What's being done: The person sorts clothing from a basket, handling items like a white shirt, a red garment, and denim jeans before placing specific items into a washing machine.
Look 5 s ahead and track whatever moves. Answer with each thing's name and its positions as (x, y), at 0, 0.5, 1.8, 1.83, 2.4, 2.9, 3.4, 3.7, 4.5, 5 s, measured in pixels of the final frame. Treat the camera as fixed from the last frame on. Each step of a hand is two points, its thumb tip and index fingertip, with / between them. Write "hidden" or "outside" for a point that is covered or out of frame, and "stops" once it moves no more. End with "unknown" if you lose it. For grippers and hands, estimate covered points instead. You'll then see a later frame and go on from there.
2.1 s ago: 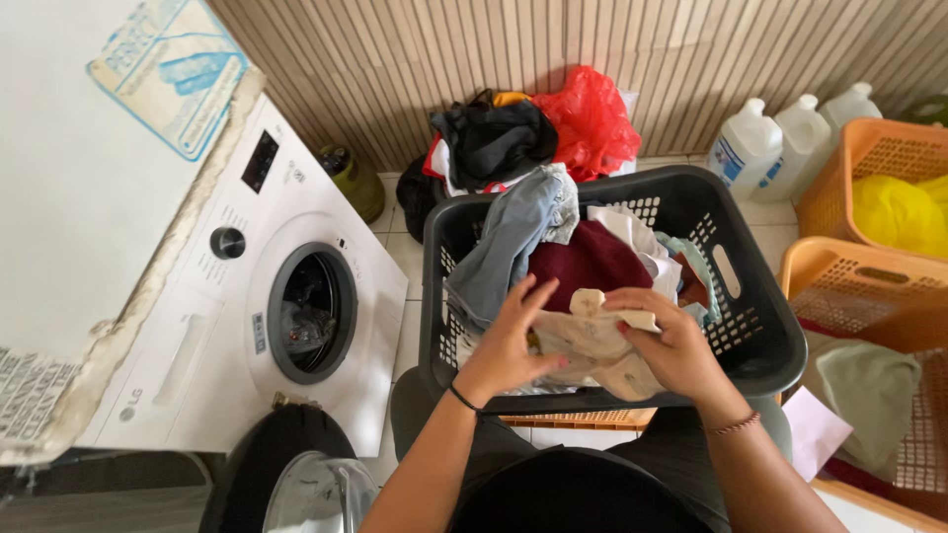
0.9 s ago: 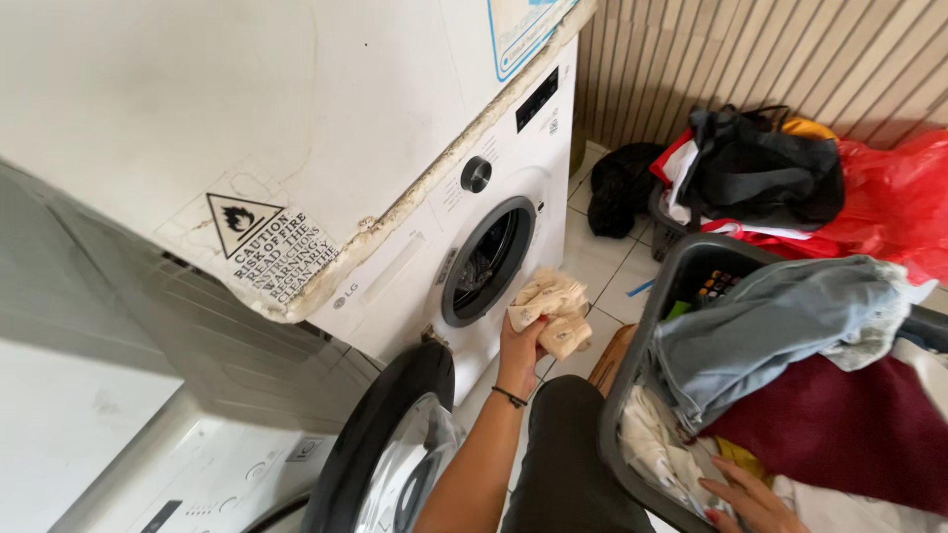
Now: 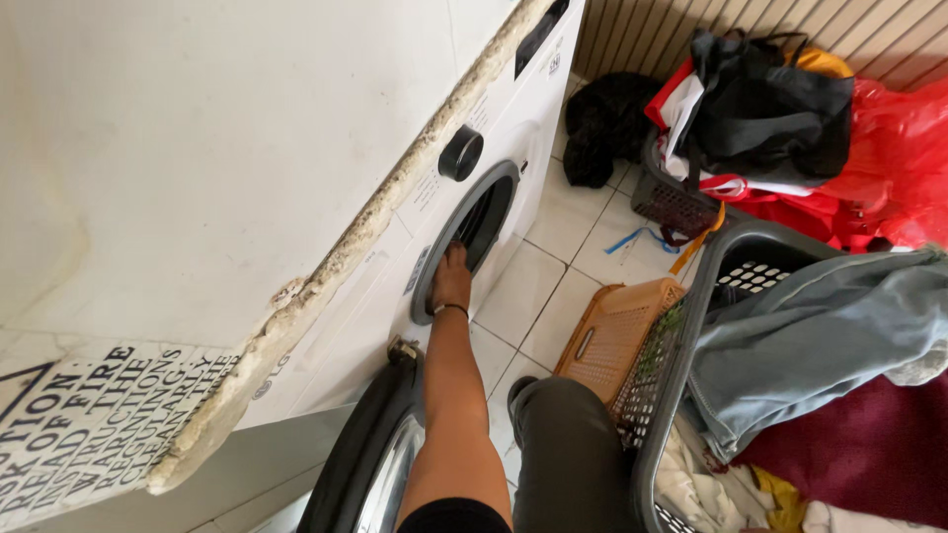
white shirt: (874, 521) (874, 521) (874, 521) (894, 518) (854, 452) outside outside (876, 446) (771, 431) (780, 435)
left hand: (458, 278)/(455, 262) (452, 287)/(441, 276) outside outside outside outside outside outside outside outside

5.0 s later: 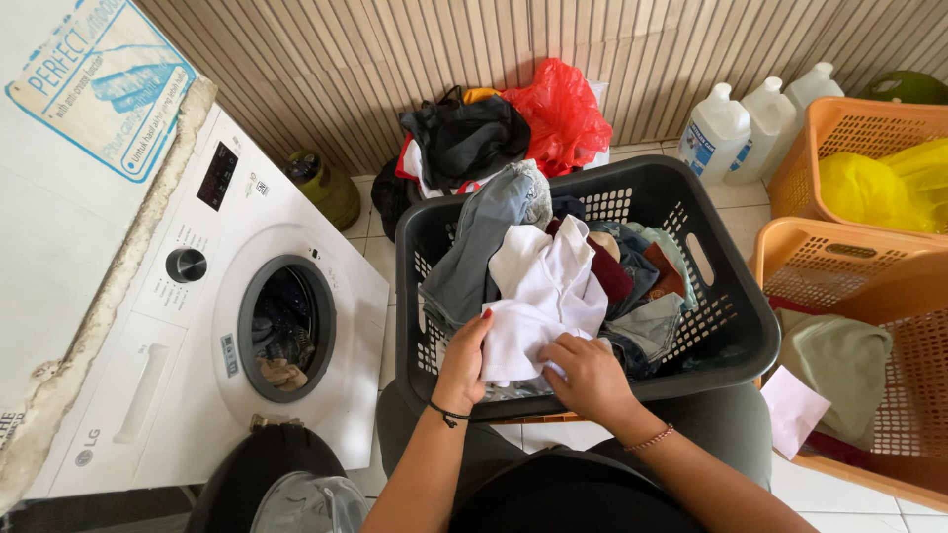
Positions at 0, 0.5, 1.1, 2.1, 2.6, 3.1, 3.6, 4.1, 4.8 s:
white shirt: (542, 301) (552, 292) (558, 301) (578, 341) (572, 354) (554, 349) (572, 335) (565, 358) (571, 352)
left hand: (485, 314)/(504, 314) (562, 359)/(558, 318) (556, 365)/(552, 325) (556, 306)/(564, 289) (548, 329)/(563, 316) (530, 306)/(546, 312) (552, 329)/(525, 310) (541, 328)/(531, 329) (556, 309)/(556, 318)
right hand: (548, 374)/(549, 356) (596, 322)/(595, 322) (603, 329)/(586, 313) (603, 342)/(607, 312) (598, 302)/(590, 291) (585, 341)/(579, 326) (616, 311)/(598, 309) (600, 335)/(586, 335) (583, 346)/(589, 337)

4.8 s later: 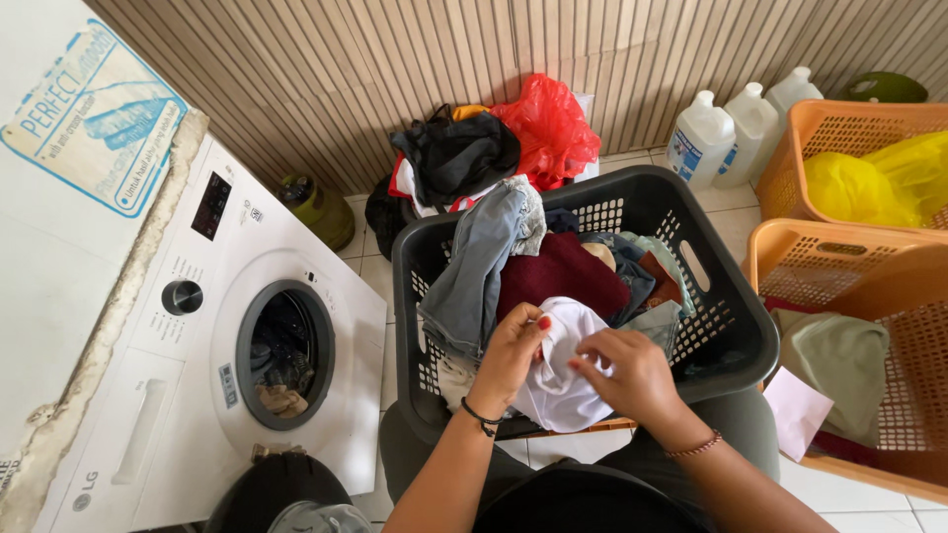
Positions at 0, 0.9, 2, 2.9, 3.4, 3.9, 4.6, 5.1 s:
white shirt: (566, 364) (597, 318) (578, 330) (563, 346) (550, 352) (564, 352) (571, 334) (559, 334)
left hand: (549, 321)/(549, 330) (514, 349)/(538, 338) (477, 353)/(477, 338) (512, 315)/(523, 312) (511, 314)/(527, 310) (499, 309)/(502, 306) (535, 306)/(530, 321) (523, 311)/(540, 316)
right hand: (577, 358)/(583, 348) (733, 273)/(710, 263) (644, 277)/(648, 272) (572, 352)/(581, 332) (559, 354)/(563, 325) (634, 310)/(630, 294) (566, 379)/(572, 374) (553, 379)/(561, 373)

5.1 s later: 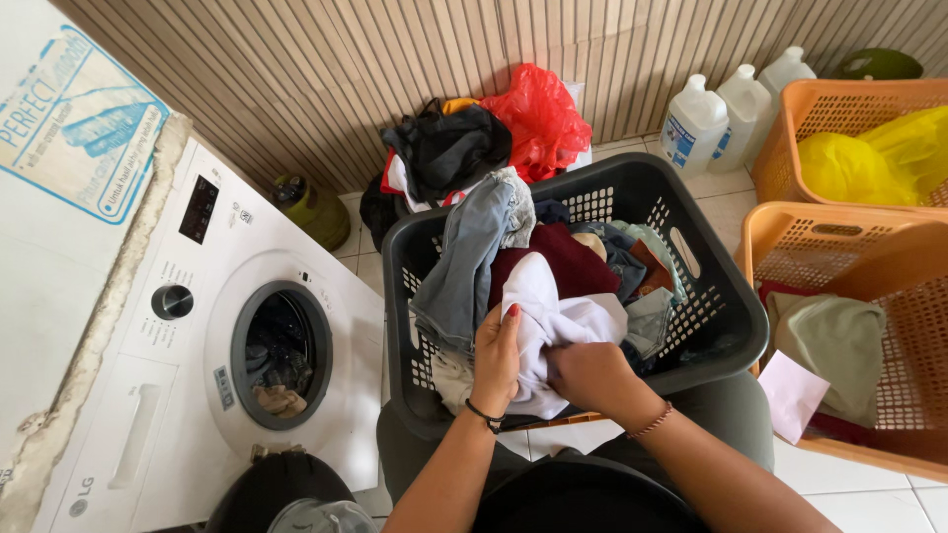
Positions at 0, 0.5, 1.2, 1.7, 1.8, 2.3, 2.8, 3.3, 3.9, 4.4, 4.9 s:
white shirt: (551, 329) (531, 341) (550, 348) (572, 369) (579, 374) (586, 261) (573, 299) (574, 305) (577, 349) (525, 383) (499, 366)
left hand: (513, 308)/(531, 312) (494, 302)/(487, 300) (508, 327)/(512, 328) (505, 302)/(499, 292) (523, 292)/(513, 279) (493, 267)/(499, 250) (540, 365)/(536, 348) (565, 320)/(547, 289) (518, 306)/(525, 286) (514, 351)/(502, 299) (467, 382)/(461, 378)
right hand: (547, 374)/(555, 367) (578, 334)/(573, 338) (583, 318)/(583, 324) (651, 445)/(636, 423) (662, 465)/(646, 443) (709, 284)/(711, 260) (603, 358)/(611, 331) (632, 345)/(619, 337) (644, 321)/(644, 312) (584, 344)/(579, 332) (578, 320)/(559, 299)

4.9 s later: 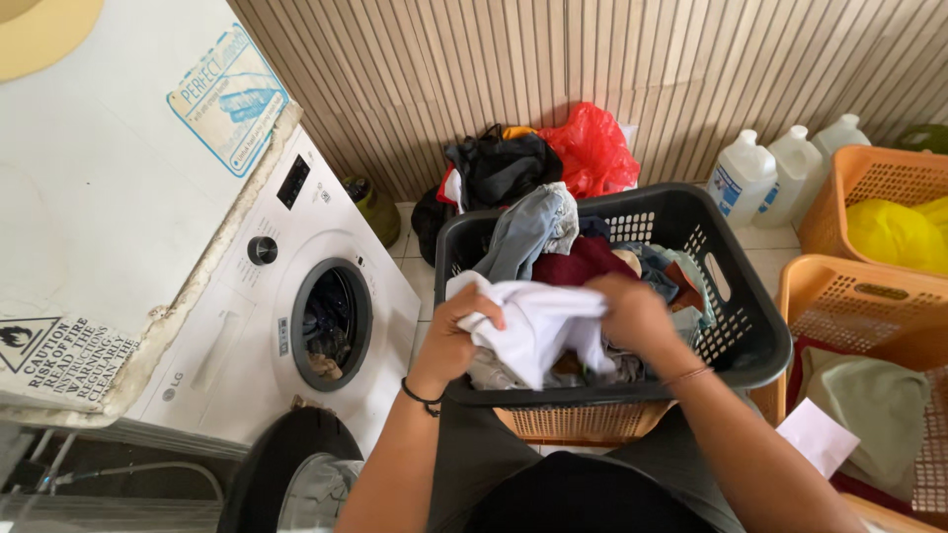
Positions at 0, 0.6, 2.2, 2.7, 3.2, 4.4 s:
white shirt: (533, 321) (549, 322) (344, 313) (340, 337) stops
left hand: (502, 339)/(499, 331) (469, 393)/(478, 387) (373, 350)/(362, 326) (361, 343)/(336, 352) (404, 331)/(390, 339) (462, 329)/(450, 290)
right hand: (603, 314)/(588, 293) (579, 381)/(546, 304) unknown

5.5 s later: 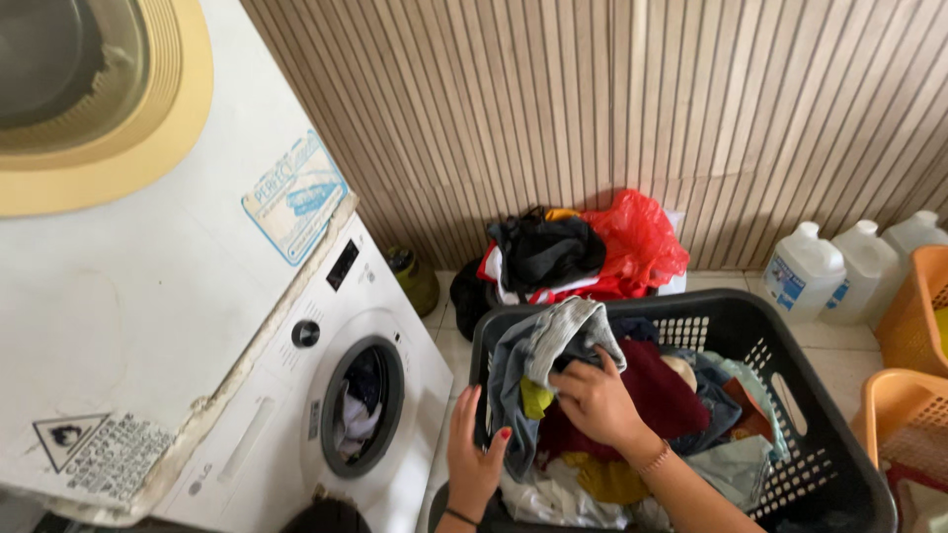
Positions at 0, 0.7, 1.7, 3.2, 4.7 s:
light blue denim jeans: (541, 360) (625, 387) (586, 405) (601, 439) (610, 435)
left hand: (512, 425)/(477, 385) (587, 373)/(593, 343) (625, 494)/(614, 442) (595, 423)/(595, 409) (622, 421)/(620, 425)
right hand: (565, 397)/(553, 382) (684, 389)/(681, 357) (642, 451)/(624, 448) (649, 460)/(660, 455) (648, 453)/(647, 448)

